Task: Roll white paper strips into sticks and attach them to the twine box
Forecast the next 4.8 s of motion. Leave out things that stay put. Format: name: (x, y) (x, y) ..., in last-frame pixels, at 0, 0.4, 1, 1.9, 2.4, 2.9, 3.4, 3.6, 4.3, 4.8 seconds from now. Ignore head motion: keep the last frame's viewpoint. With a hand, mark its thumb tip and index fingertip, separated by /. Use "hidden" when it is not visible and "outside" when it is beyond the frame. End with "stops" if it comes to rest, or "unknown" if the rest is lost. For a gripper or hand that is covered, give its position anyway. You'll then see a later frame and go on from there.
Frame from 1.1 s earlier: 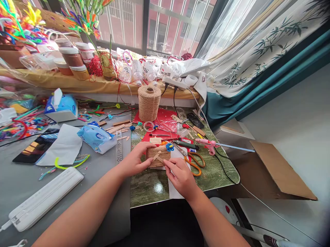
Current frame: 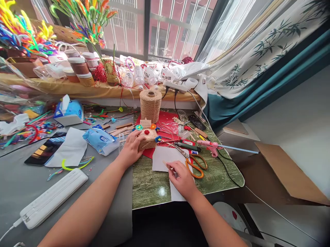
flat wooden craft stick: (168, 165) (167, 166) (165, 167) (165, 170) (166, 165) (160, 159) (166, 163) (164, 165) (164, 165) (159, 171)
left hand: (142, 148)/(147, 138) (142, 150)/(145, 141) (141, 147)/(139, 144) (140, 148)/(140, 139) (158, 161)/(156, 163) (161, 160)/(156, 154) (163, 165)/(160, 164) (160, 167)/(157, 168) (141, 147)/(137, 143) (149, 164)/(149, 166)
right hand: (172, 171)/(166, 165) (171, 173)/(166, 166) (169, 174)/(164, 168) (168, 174)/(163, 169) (171, 173)/(167, 166) (163, 164)/(165, 161) (173, 162)/(173, 163) (172, 163)/(171, 164) (172, 163)/(172, 163) (167, 167)/(166, 167)

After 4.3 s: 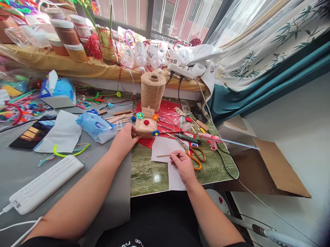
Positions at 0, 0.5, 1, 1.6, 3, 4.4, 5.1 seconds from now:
flat wooden craft stick: (164, 156) (158, 162) (160, 159) (160, 154) (167, 154) (163, 154) (162, 154)
left hand: (140, 137)/(135, 132) (148, 155)/(148, 156) (160, 159)/(160, 162) (161, 156)/(164, 154) (159, 157)/(160, 157) (158, 156)/(161, 154) (160, 156)/(160, 154)
right hand: (172, 154)/(171, 154) (168, 159)/(167, 159) (168, 153)/(167, 153) (164, 155)/(164, 150) (166, 155)/(166, 150) (168, 153)/(165, 153) (167, 152)/(165, 153)

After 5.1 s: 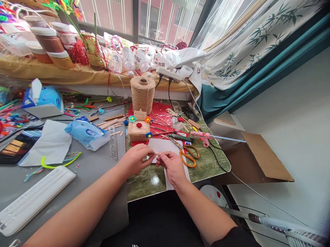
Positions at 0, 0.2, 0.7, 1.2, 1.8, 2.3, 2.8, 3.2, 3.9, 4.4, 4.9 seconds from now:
flat wooden craft stick: (156, 156) (157, 158) (160, 157) (155, 147) stops
orange-handled scissors: (184, 151) (184, 151) (184, 151) (181, 149) (186, 151) (185, 157) (165, 169) (162, 166) stops
left hand: (154, 158)/(154, 155) (156, 156)/(151, 165) (157, 160)/(154, 169) (150, 151)/(145, 162) (150, 150)/(144, 160) (150, 150)/(144, 159) (149, 151)/(144, 162) stops
right hand: (161, 153)/(159, 154) (158, 157)/(157, 159) (158, 158)/(157, 160) (183, 152)/(182, 148) (190, 160)/(189, 151) (184, 161)/(181, 163) (162, 187)/(164, 175) (158, 179)/(161, 175) (157, 171)/(162, 174) stops

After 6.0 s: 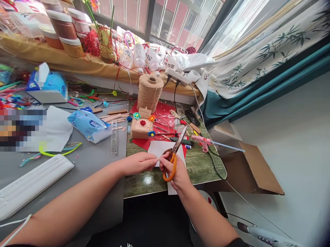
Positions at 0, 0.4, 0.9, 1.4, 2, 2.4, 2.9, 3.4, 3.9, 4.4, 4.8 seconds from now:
orange-handled scissors: (173, 153) (173, 153) (173, 154) (178, 152) (179, 152) (181, 154) (177, 158) (174, 154) (175, 152) (178, 150) (173, 151)
left hand: (158, 161)/(150, 169) (160, 160)/(151, 169) (160, 160)/(152, 167) (161, 158)/(155, 166) (159, 169)/(159, 164) (157, 172)/(158, 167) (162, 165)/(155, 169) (161, 164)/(153, 174) (162, 159)/(154, 171) (154, 149)/(155, 148) (159, 156)/(152, 163)
right hand: (162, 159)/(166, 157) (163, 157)/(166, 156) (162, 157)/(165, 156) (164, 156)/(169, 153) (167, 157)/(170, 153) (168, 163)/(171, 156) (162, 166)/(167, 160) (159, 161)/(165, 156) (161, 157)/(166, 152) (165, 152)/(169, 151) (160, 153)/(165, 151)

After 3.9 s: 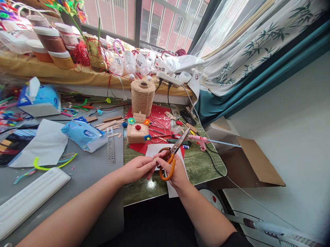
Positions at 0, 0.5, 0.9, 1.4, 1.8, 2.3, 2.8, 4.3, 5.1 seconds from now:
flat wooden craft stick: (157, 158) (156, 159) (155, 157) (147, 149) (146, 148) (145, 149) (146, 149) (145, 150) (146, 154)
orange-handled scissors: (171, 154) (174, 152) (169, 153) (154, 169) (152, 170) (151, 170) (151, 170) (152, 168) (163, 162)
left hand: (158, 163)/(152, 175) (151, 153)/(151, 152) (155, 160)/(149, 167) (145, 154)/(148, 159) (144, 153)/(146, 159) (144, 154)/(146, 159) (144, 154)/(146, 159) (144, 154)/(149, 159) (148, 156)/(147, 163)
right hand: (157, 160)/(162, 156) (162, 155)/(166, 154) (156, 157)/(161, 155) (147, 177)/(147, 177) (147, 177)/(146, 178) (146, 173)/(145, 176) (147, 174)/(144, 176) (147, 173)/(148, 176) (157, 165)/(159, 167)

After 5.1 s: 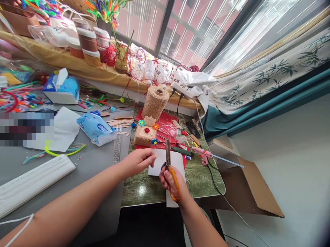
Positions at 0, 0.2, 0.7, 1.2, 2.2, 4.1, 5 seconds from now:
flat wooden craft stick: (154, 156) (159, 168) (160, 162) (153, 153) (153, 152) (151, 155) (163, 163)
orange-handled scissors: (169, 167) (175, 162) (176, 162) (159, 173) (158, 172) (166, 168) (194, 161)
left hand: (156, 158)/(153, 166) (158, 170)/(150, 175) (160, 161)/(155, 170) (152, 150)/(154, 159) (153, 150)/(153, 160) (152, 150)/(152, 159) (156, 166)/(166, 161)
right hand: (163, 170)/(163, 172) (164, 168)/(168, 166) (162, 163)/(166, 163) (157, 179)/(151, 182) (154, 178)/(151, 181) (159, 173)/(164, 172) (166, 163)/(163, 165)

